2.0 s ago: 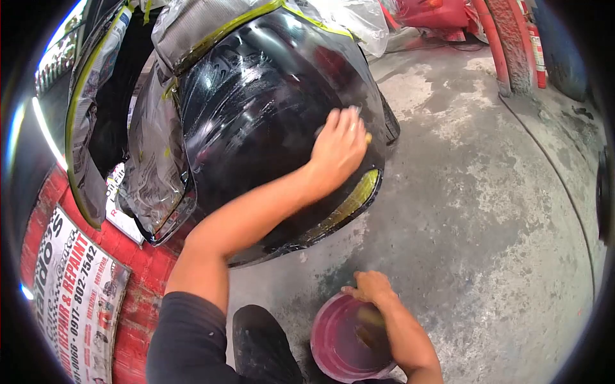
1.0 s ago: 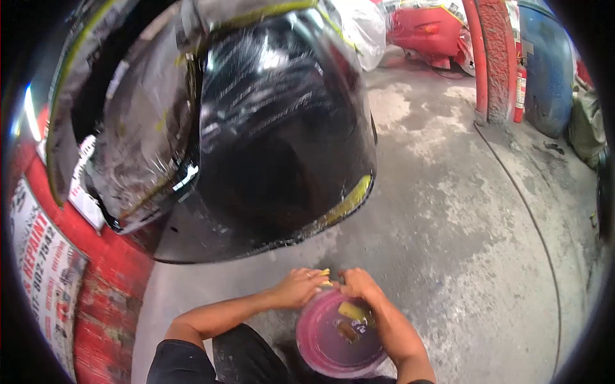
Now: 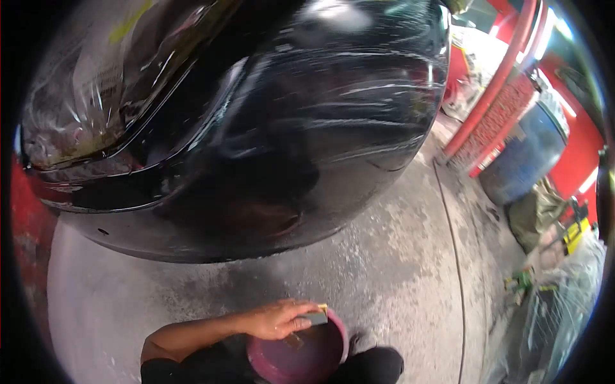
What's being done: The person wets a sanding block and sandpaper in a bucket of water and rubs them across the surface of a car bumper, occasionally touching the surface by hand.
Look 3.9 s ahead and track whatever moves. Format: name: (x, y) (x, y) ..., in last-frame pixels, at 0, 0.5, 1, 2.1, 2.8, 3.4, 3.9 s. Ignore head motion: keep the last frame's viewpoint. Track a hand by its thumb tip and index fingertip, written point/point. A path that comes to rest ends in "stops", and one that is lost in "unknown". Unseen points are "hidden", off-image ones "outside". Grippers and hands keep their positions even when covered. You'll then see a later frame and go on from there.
yellow-backed gray sandpaper: (315, 315) (349, 295) (371, 309) (331, 307) (284, 308) (279, 310) (275, 311)
gray-brown sanding block: hidden hidden hidden (338, 301) (468, 105) (384, 179) (428, 160)
left hand: (308, 323)/(319, 306) (353, 308)/(349, 294) (372, 320)/(372, 306) (326, 304)/(312, 297) (279, 308)/(268, 304) (270, 312)/(265, 302) (269, 310)/(264, 301)
right hand: (400, 355)/(402, 355) (398, 330)/(395, 333) (397, 343)/(394, 347) (340, 317)/(324, 294) (468, 119)/(473, 107) (385, 189)/(393, 167) (423, 170)/(434, 152)

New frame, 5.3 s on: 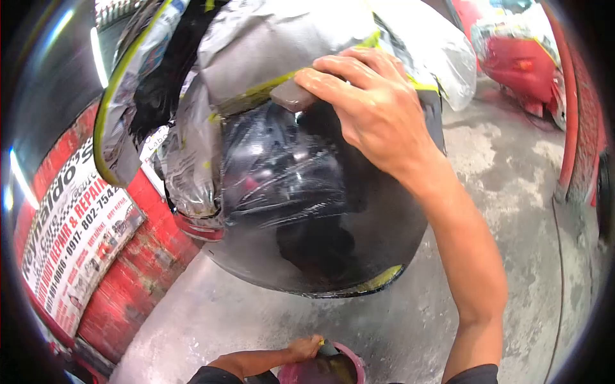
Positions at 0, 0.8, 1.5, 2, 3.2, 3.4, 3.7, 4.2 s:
gray-brown sanding block: (296, 94) (383, 282) (253, 122) (357, 300) (235, 220) (200, 143) (290, 289) (201, 156)
left hand: (320, 345)/(320, 339) (320, 346)/(321, 340) (335, 341)/(337, 338) (327, 342)/(331, 337) (332, 341)/(333, 338) (334, 341)/(337, 338) (330, 344)/(334, 340) (323, 347)/(329, 340)
right hand: (343, 103)/(311, 83) (389, 296)/(379, 288) (274, 128)/(250, 118) (363, 305)/(347, 296) (254, 235)/(225, 223) (215, 154)/(200, 144) (298, 293)/(283, 285) (212, 173)/(202, 149)

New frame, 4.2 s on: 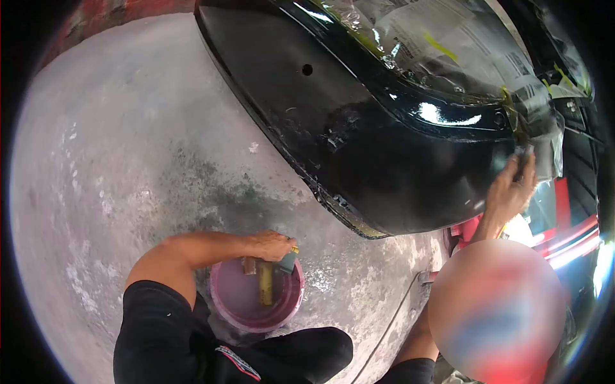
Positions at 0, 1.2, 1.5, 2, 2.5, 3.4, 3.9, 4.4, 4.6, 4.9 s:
yellow-backed gray sandpaper: (287, 259) (263, 277) (262, 271) (239, 280) (264, 265) (295, 268) (291, 264) (283, 264) (280, 264) hidden
gray-brown sanding block: (521, 159) (528, 192) (373, 196) (276, 277) (269, 259) hidden hidden hidden hidden hidden
left hand: (282, 252)/(287, 246) (249, 276)/(250, 275) (253, 269)/(255, 265) (230, 288)/(231, 283) (269, 257)/(265, 252) (306, 234)/(297, 239) (238, 98)/(228, 95) (315, 168)/(292, 166) (335, 191)/(311, 186) (297, 152)/(274, 143)
right hand: (505, 159)/(520, 150) (514, 188)/(528, 181) (378, 208)/(387, 191) (274, 286)/(273, 274) (278, 267)/(279, 256) (292, 262)/(290, 258) (290, 273)/(296, 262) (279, 277)/(283, 263) (276, 276)/(281, 261) (280, 283)/(286, 264)

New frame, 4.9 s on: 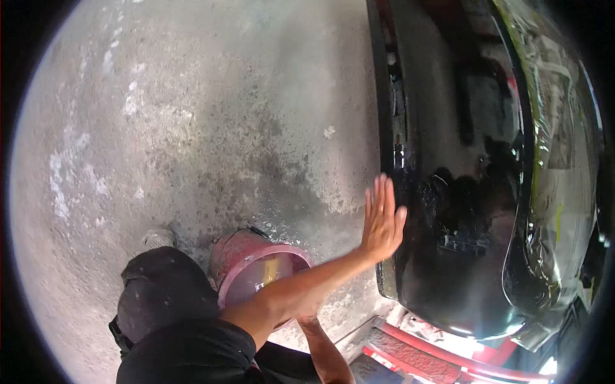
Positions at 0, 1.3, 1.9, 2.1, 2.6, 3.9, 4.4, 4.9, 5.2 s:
left hand: (403, 210)/(387, 180) (412, 215)/(386, 186) (410, 268)/(389, 239) (407, 259)/(386, 229) (406, 227)/(387, 196) (410, 268)/(387, 238) (406, 259)/(381, 230) (437, 274)/(434, 232) (426, 297)/(442, 266)

